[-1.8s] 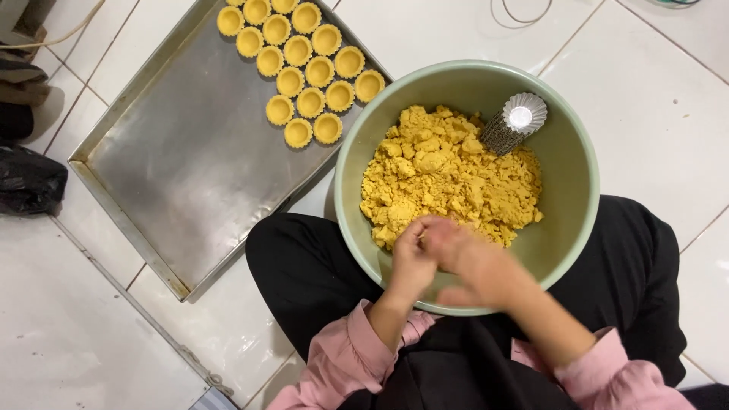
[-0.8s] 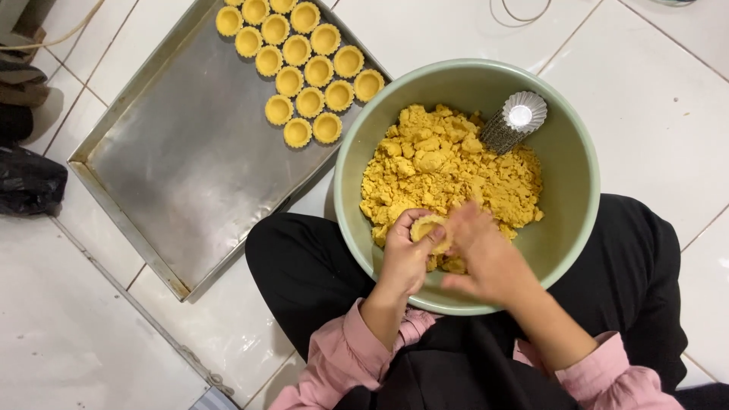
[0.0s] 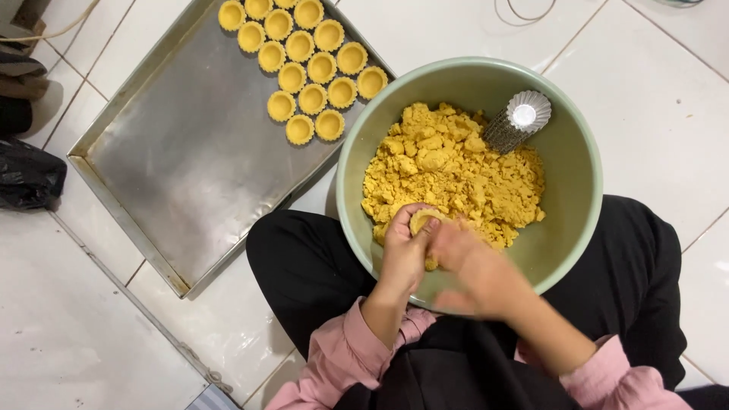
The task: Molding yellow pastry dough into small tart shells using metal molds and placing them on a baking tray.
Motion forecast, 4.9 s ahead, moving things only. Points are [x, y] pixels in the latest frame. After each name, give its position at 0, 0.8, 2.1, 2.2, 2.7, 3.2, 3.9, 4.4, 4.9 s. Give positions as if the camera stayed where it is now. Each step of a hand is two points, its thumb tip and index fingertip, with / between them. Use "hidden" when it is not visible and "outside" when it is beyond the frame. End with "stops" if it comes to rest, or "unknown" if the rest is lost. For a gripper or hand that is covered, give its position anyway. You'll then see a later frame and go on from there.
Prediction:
fluted tart mold lined with yellow dough: [427, 224] [449, 232] [450, 234] [450, 234] [441, 247] [446, 246] [456, 245] [443, 268] [439, 261]
left hand: [436, 219]/[432, 206] [446, 241]/[448, 198] [445, 247]/[452, 201] [443, 248]/[452, 206] [441, 247]/[448, 216] [424, 208]/[452, 187] [440, 224]/[458, 190] [422, 229]/[455, 213] [420, 226]/[446, 200]
right hand: [438, 300]/[442, 231] [453, 230]/[454, 219] [453, 230]/[455, 222] [453, 231]/[454, 223] [442, 268]/[451, 219] [431, 277]/[422, 204] [472, 276]/[448, 181] [438, 277]/[431, 205] [465, 273]/[441, 194]

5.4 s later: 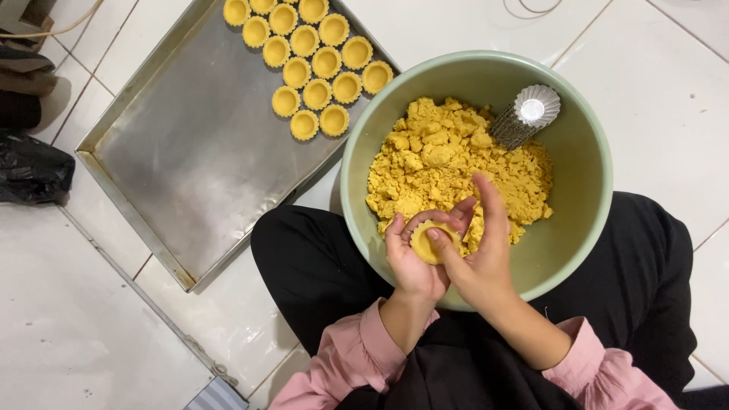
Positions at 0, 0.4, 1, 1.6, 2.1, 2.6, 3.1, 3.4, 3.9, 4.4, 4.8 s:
fluted tart mold lined with yellow dough: [434, 241] [434, 242] [439, 252] [440, 248] [448, 245] [231, 114] [254, 81] [265, 76] stops
left hand: [397, 215]/[446, 218] [396, 206]/[449, 216] [411, 206]/[454, 227] [412, 199]/[458, 201] [426, 212]/[458, 208] [233, 121]/[215, 108] [233, 86]/[238, 87] [243, 101]/[237, 96] [403, 177]/[407, 169] [400, 186]/[403, 178] [450, 171]/[444, 184]
right hand: [432, 235]/[480, 180] [422, 246]/[467, 190] [434, 238]/[439, 230] [435, 268]/[443, 206] [490, 270]/[448, 190] [489, 191]/[453, 187] [501, 199]/[477, 196] [466, 182]/[451, 182] [453, 240]/[430, 196] [448, 210]/[444, 201] [480, 220]/[434, 196]

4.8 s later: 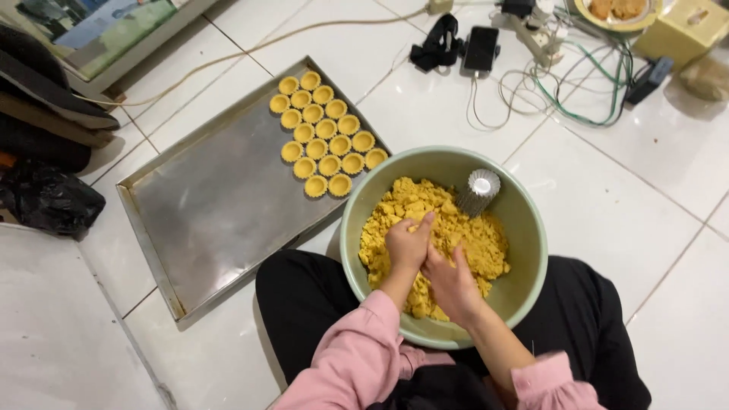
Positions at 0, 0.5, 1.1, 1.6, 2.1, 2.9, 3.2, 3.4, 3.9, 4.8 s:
fluted metal tart mold: [484, 183] [484, 183] [484, 183] [484, 183] [484, 183] [443, 234] [431, 258] [423, 267] [418, 256] [435, 259]
lump of yellow pastry dough: hidden hidden [415, 253] hidden hidden [463, 267] [462, 261] [461, 256] [459, 245] [436, 254]
left hand: [432, 222]/[427, 233] [408, 231]/[406, 219] [409, 234]/[411, 239] [419, 237]/[449, 235] [386, 239]/[412, 237] [421, 248]/[420, 235] [393, 246]/[395, 237] [416, 259]/[409, 236] [419, 253]/[424, 241] [434, 264]/[427, 248]
right hand: [453, 238]/[420, 233] [427, 249]/[435, 256] [441, 248]/[434, 239] [430, 246]/[429, 212] [465, 215]/[470, 230] [459, 255]/[452, 246] [439, 267]/[440, 239] [432, 263]/[434, 260] [454, 260]/[466, 232] [440, 256]/[440, 244]

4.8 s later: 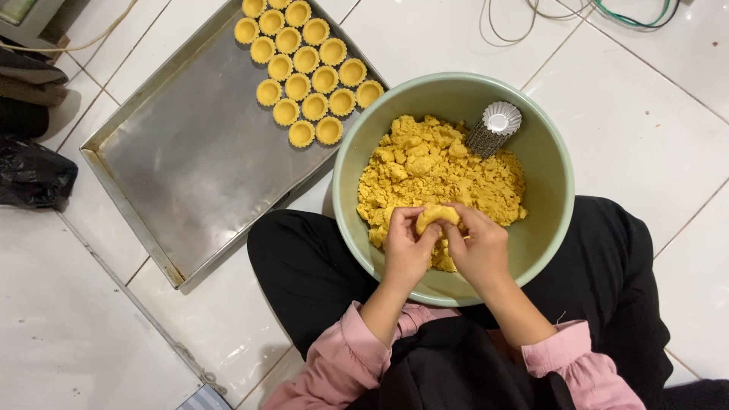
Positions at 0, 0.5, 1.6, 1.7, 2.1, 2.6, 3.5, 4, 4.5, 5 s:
lump of yellow pastry dough: [437, 218] [429, 223] [429, 219] [431, 221] [432, 225] [429, 223] [437, 228] [438, 231] [425, 226] hidden
left hand: [436, 229]/[427, 210] [427, 227]/[429, 209] [437, 228]/[426, 208] [438, 230]/[428, 212] [432, 229]/[426, 218] [437, 231]/[432, 214] [436, 235]/[442, 213] [434, 241]/[439, 219] [428, 233]/[427, 219] [433, 230]/[436, 218]
right hand: [442, 221]/[441, 208] [436, 229]/[434, 212] [441, 222]/[439, 209] [443, 220]/[441, 209] [445, 223]/[446, 212] [446, 219]/[447, 210] [443, 226]/[449, 216] [437, 237]/[448, 216] [416, 304]/[416, 236] [426, 299]/[419, 233]

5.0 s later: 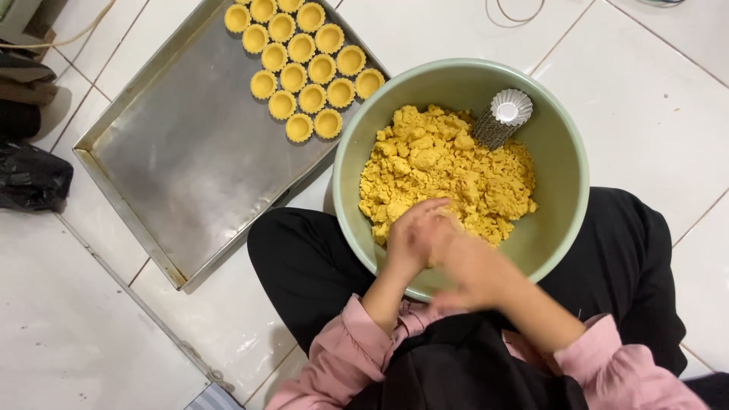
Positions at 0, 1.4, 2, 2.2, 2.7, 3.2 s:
left hand: [439, 219]/[441, 205] [454, 227]/[446, 213] [450, 228]/[448, 210] [451, 226]/[443, 208] [443, 226]/[437, 213] [445, 223]/[435, 210]
right hand: [432, 292]/[424, 224] [437, 284]/[436, 218] [428, 314]/[417, 259] [430, 297]/[432, 227] [430, 301]/[428, 240] [426, 309]/[426, 259]

